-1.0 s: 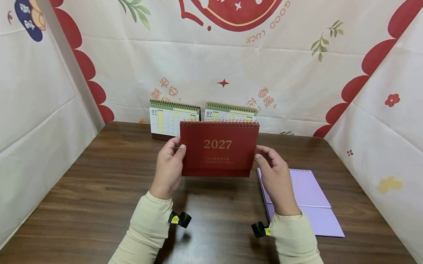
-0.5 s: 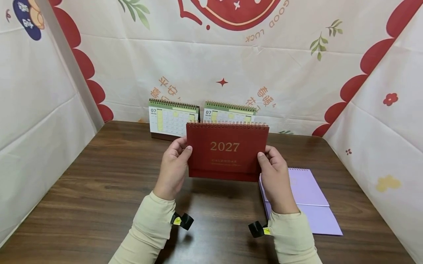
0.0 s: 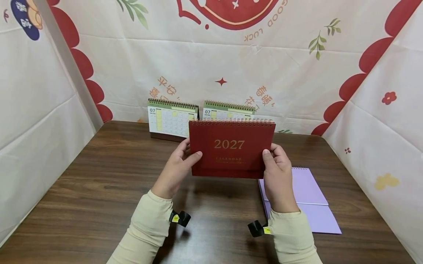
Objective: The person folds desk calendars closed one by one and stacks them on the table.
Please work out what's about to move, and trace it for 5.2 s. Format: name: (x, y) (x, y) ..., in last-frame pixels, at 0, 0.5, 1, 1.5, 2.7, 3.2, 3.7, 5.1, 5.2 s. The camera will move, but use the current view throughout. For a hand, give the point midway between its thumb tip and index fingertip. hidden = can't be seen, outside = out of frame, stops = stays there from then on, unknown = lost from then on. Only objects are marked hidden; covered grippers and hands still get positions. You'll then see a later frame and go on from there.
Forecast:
red 2027 desk calendar: (231, 149) (235, 150) (230, 148) (222, 142) (225, 144) (224, 143) (220, 158) (215, 183) (215, 183)
left hand: (206, 144) (213, 156) (208, 151) (202, 146) (202, 145) (202, 145) (199, 160) (203, 164) (208, 165)
right hand: (269, 146) (274, 144) (273, 145) (271, 142) (261, 148) (260, 148) (253, 159) (247, 171) (245, 171)

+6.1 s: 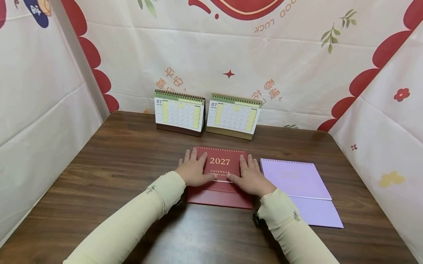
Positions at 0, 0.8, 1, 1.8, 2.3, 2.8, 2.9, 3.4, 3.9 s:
red 2027 desk calendar: (220, 176) (220, 176) (220, 176) (220, 176) (220, 177) (221, 178) (222, 177) (228, 168) (249, 169)
right hand: (242, 165) (238, 171) (239, 171) (240, 171) (250, 164) (249, 171) (251, 170) (261, 161) (281, 159)

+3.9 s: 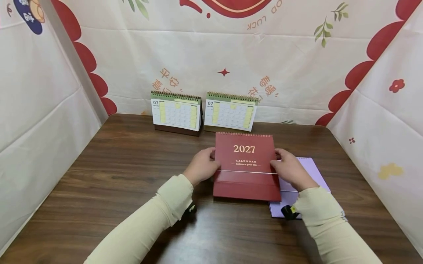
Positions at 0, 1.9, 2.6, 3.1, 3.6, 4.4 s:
red 2027 desk calendar: (246, 166) (293, 179) (292, 181) (296, 180) stops
left hand: (227, 157) (284, 181) (281, 179) (259, 158) (224, 126) (220, 109)
right hand: (278, 155) (320, 168) (318, 170) unknown

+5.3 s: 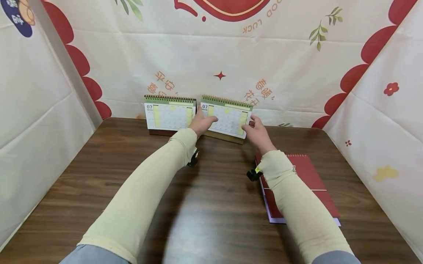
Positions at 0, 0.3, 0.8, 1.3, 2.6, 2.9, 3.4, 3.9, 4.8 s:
white desk calendar with tan base: (225, 120) (225, 121) (226, 123) (223, 129) (222, 133) stops
right hand: (253, 119) (253, 121) (251, 127) (250, 135) (249, 138) (252, 138) stops

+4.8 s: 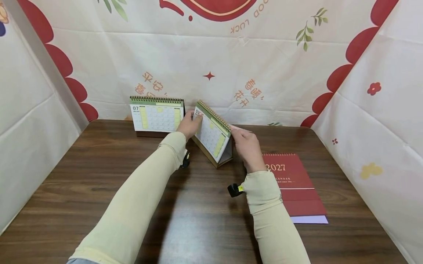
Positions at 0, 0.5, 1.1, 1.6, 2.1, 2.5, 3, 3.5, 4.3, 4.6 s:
right hand: (240, 136) (242, 134) (236, 130) (232, 127) stops

